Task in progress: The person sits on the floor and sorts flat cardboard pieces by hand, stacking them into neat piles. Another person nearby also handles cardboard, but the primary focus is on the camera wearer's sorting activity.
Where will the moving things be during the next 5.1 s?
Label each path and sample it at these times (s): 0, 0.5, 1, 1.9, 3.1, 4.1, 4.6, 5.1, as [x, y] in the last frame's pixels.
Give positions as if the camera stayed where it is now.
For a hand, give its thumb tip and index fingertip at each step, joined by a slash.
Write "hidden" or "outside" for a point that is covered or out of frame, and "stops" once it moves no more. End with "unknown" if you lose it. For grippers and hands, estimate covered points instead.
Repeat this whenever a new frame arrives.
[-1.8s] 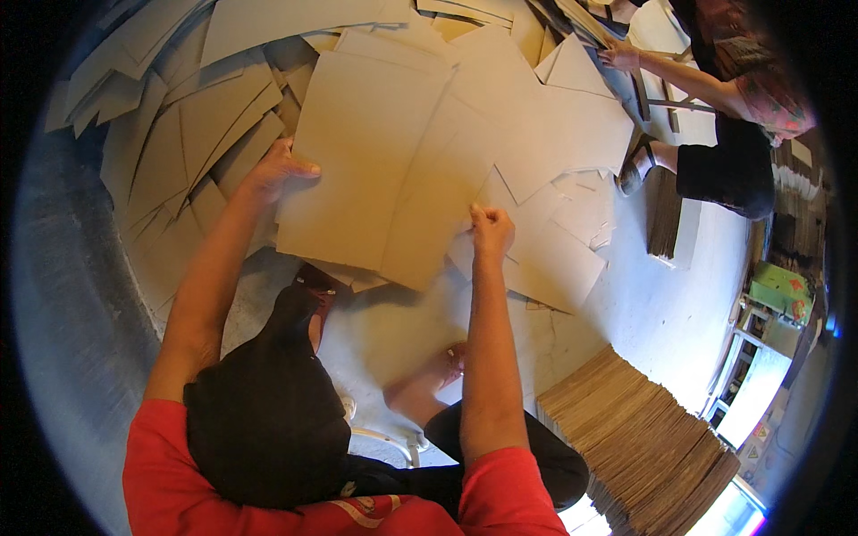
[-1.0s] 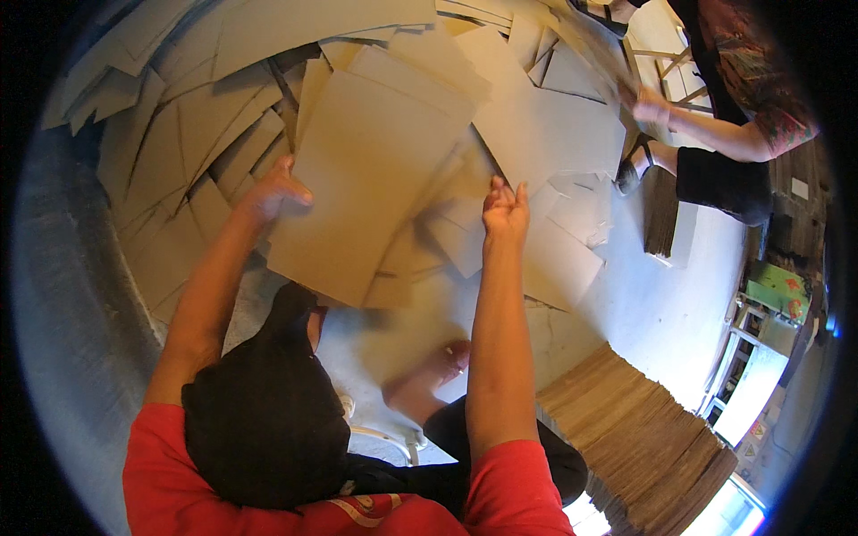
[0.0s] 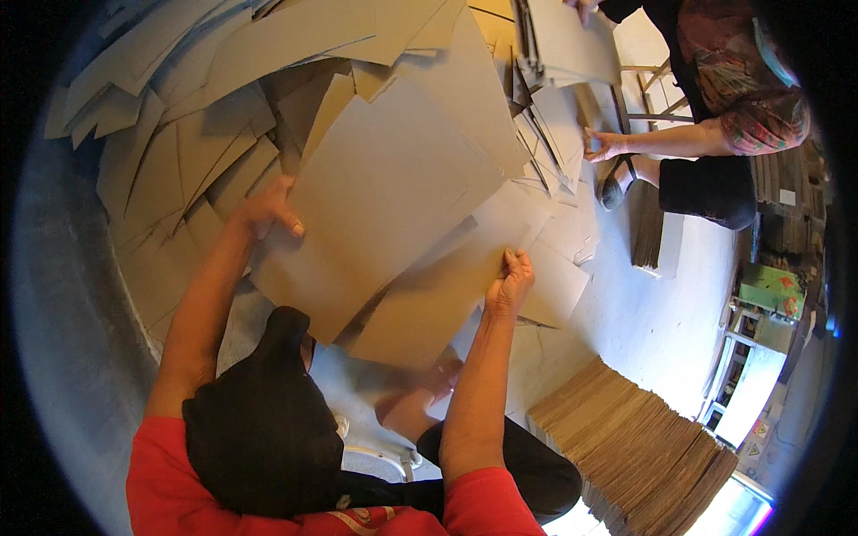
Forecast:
thick bundle of cardboard sheets: [375, 201] [318, 179] [317, 191] [311, 208] [287, 197] [422, 172] [357, 200] [335, 198]
rectangular cardboard sheets: [449, 281] [445, 237] [431, 215] [451, 236] [443, 240] hidden hidden hidden
long cardboard sheet: hidden hidden hidden hidden hidden hidden [483, 89] [568, 239]
left hand: [301, 227]/[315, 187] [247, 207]/[259, 170] [255, 205]/[266, 175] [260, 228]/[275, 192] [225, 224]/[230, 193] [332, 223]/[336, 153] [264, 229]/[294, 151] [248, 240]/[263, 175]
right hand: [508, 252]/[512, 248] [515, 229]/[517, 228] [479, 175]/[492, 166] [474, 219]/[480, 205] [467, 259]/[480, 248] [462, 232]/[452, 217] [581, 219]/[564, 191] [589, 265]/[587, 260]

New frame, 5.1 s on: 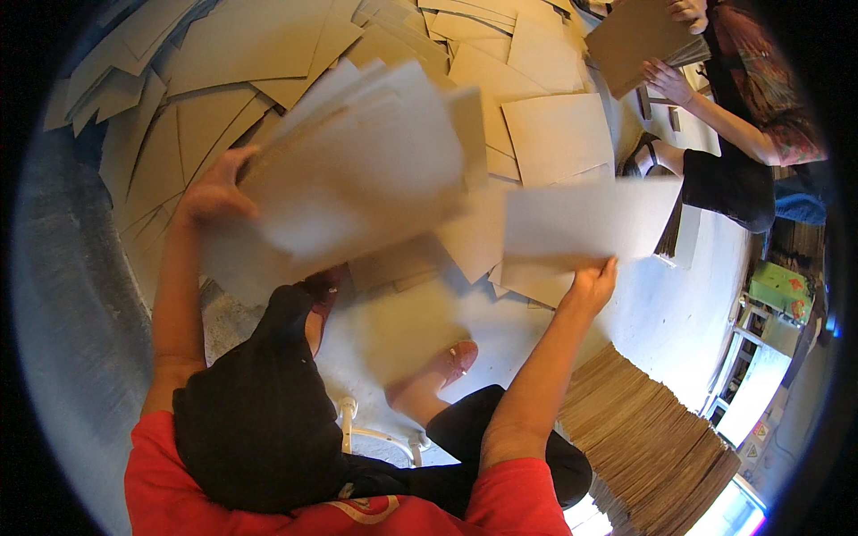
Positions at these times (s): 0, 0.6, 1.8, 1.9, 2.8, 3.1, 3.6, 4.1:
thick bundle of cardboard sheets: [351, 174] [381, 176] [330, 168] [330, 167] [337, 163] [344, 165] [354, 155] [379, 161]
long cardboard sheet: [590, 225] [560, 142] [551, 129] [551, 123] [581, 197] [543, 171] [543, 175] [382, 141]
left hand: [258, 218]/[275, 151] [312, 194]/[320, 142] [273, 189]/[274, 155] [272, 188]/[272, 156] [275, 185]/[273, 147] [297, 179]/[290, 144] [308, 180]/[300, 140] [307, 166]/[313, 152]
right hand: [611, 254]/[609, 248] [445, 187]/[430, 174] [528, 164]/[525, 173] [532, 160]/[529, 169] [580, 269]/[584, 264] [557, 248]/[555, 242] [540, 213]/[547, 200] [399, 210]/[415, 199]

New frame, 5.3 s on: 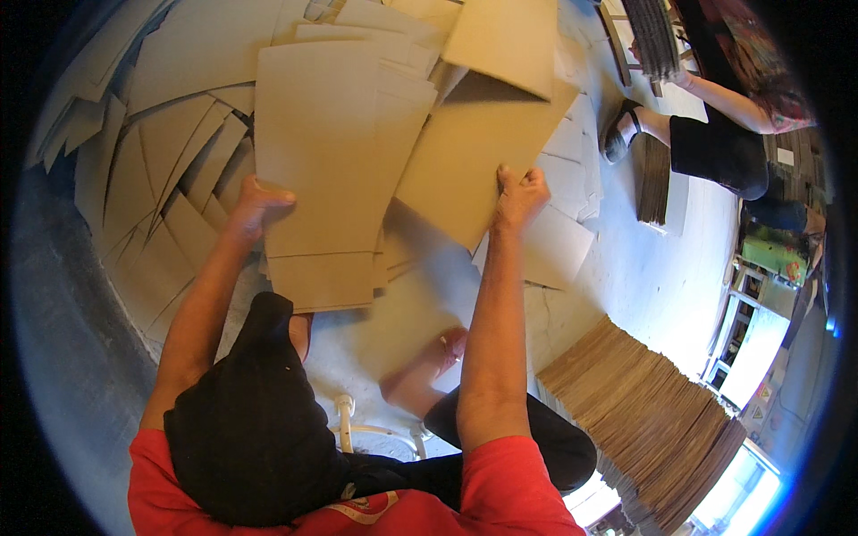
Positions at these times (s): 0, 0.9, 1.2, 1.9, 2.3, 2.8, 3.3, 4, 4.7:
thick bundle of cardboard sheets: [328, 167] [328, 164] [323, 165] [320, 167] [326, 168] [320, 165] [324, 164] [323, 167] [306, 167]
long cardboard sheet: [319, 147] [319, 148] [314, 148] [311, 150] [318, 150] [308, 147] [314, 147] [314, 147] [294, 149]
wide cardboard sheet: [483, 154] [497, 110] stops
few overlapping cardboard sheets: [552, 248] [548, 245] [566, 249] [527, 173] stops
small cardboard scraps: hidden hidden hidden hidden [564, 254] [545, 254] [550, 256] [544, 251] [526, 249]
left hand: [292, 194]/[286, 173] [292, 195]/[283, 171] [289, 199]/[281, 172] [286, 198]/[282, 174] [292, 196]/[290, 174] [285, 195]/[283, 173] [289, 195]/[289, 175] [290, 196]/[289, 175] [271, 201]/[265, 178]
right hand: [504, 169]/[511, 172] [545, 271]/[541, 269] [558, 278]/[562, 272] [560, 234]/[552, 240] [538, 229]/[527, 235] [555, 303]/[550, 287] [559, 271]/[551, 279] [553, 235]/[548, 239] [549, 234]/[557, 241]

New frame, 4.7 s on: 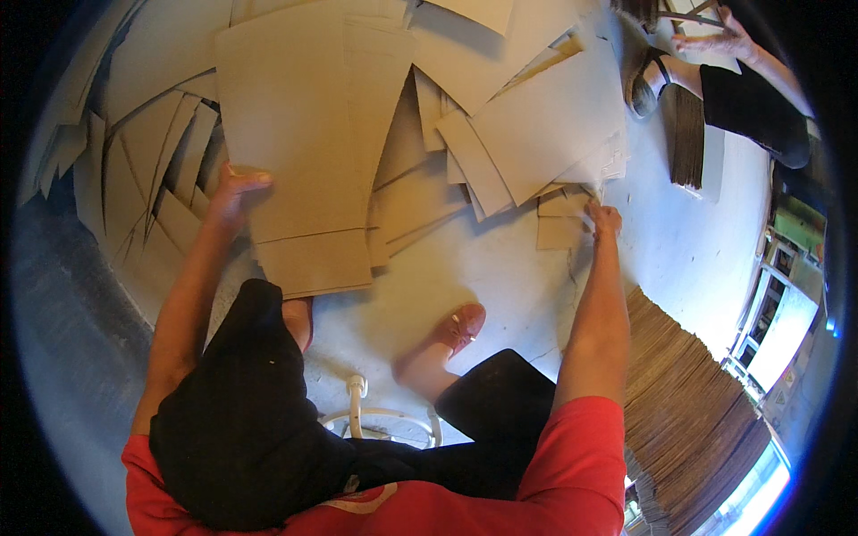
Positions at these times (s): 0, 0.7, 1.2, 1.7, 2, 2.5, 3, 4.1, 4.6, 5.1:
thick bundle of cardboard sheets: [302, 141] [317, 137] [314, 138] [321, 81] outside [605, 280] [541, 277] [525, 302] [506, 307] [616, 298]
long cardboard sheet: [287, 123] [303, 118] [302, 118] [287, 75] hidden hidden hidden hidden hidden hidden
left hand: [265, 181]/[262, 157] [280, 172]/[282, 149] [280, 172]/[285, 150] [236, 178]/[244, 120] [170, 156]/outside [546, 353]/[594, 311] [482, 302]/[521, 262] [473, 312]/[517, 271] [469, 314]/[497, 272] [556, 339]/[571, 299]
right hand: [587, 203]/[596, 211] [589, 213]/[586, 216] [571, 188]/[566, 189] [505, 194]/[527, 133] [577, 298]/[560, 168] [556, 304]/[552, 262] [580, 290]/[575, 284] [580, 286]/[610, 259] [510, 314]/[550, 279] [598, 337]/[612, 306]

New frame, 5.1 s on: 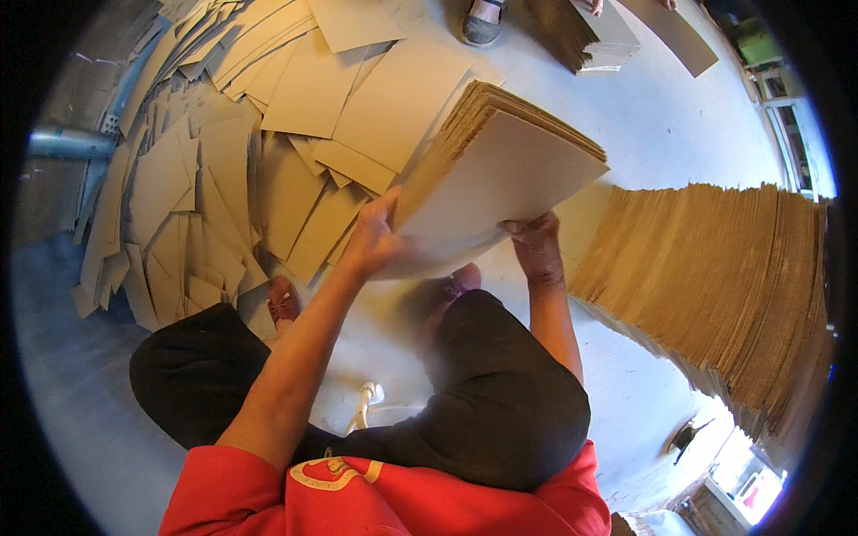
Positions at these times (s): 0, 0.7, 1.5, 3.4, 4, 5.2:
thick bundle of cardboard sheets: [483, 181] [479, 190] [458, 194] [395, 251] [412, 244] [538, 218]
left hand: [431, 242]/[426, 204] [438, 226]/[428, 181] [428, 223]/[432, 190] [360, 269]/[359, 256] [386, 250]/[394, 220] [298, 123]/[311, 102]
right hand: [505, 227]/[511, 196] [505, 224]/[517, 194] [477, 234]/[494, 151] [435, 240]/[423, 229] [458, 245]/[446, 224] [562, 240]/[571, 237]

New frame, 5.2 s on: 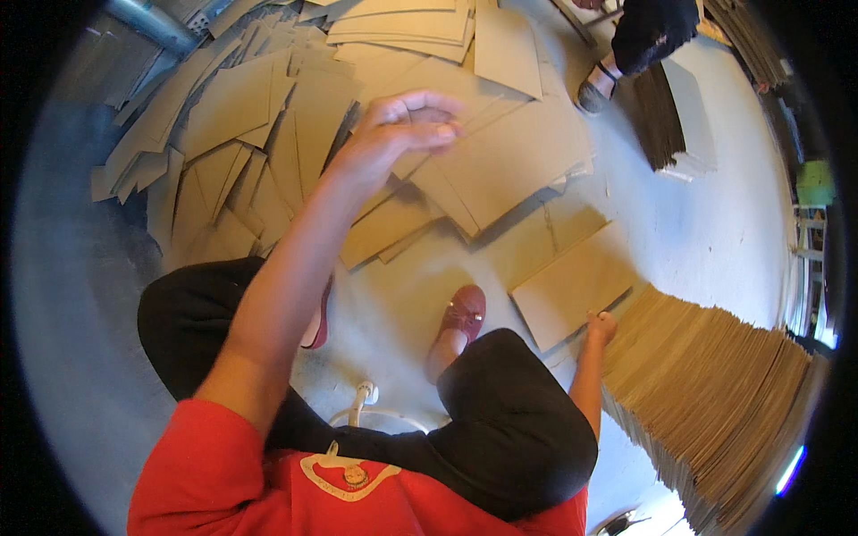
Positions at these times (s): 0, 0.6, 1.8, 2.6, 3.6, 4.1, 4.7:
few overlapping cardboard sheets: [509, 167] [509, 167] [443, 167] [436, 193] [453, 215] [343, 159] [315, 184]
left hand: [451, 128]/[457, 110] [390, 120]/[374, 104] [426, 183]/[428, 157] [449, 187]/[452, 178] [300, 107]/[299, 74] [314, 214]/[308, 162] [227, 139]/[196, 146]
right hand: [586, 312]/[594, 312] [527, 198]/[526, 211] [476, 209]/[484, 202] [488, 239]/[488, 234] [495, 236]/[497, 230] [423, 181]/[430, 177] [404, 194]/[403, 188]

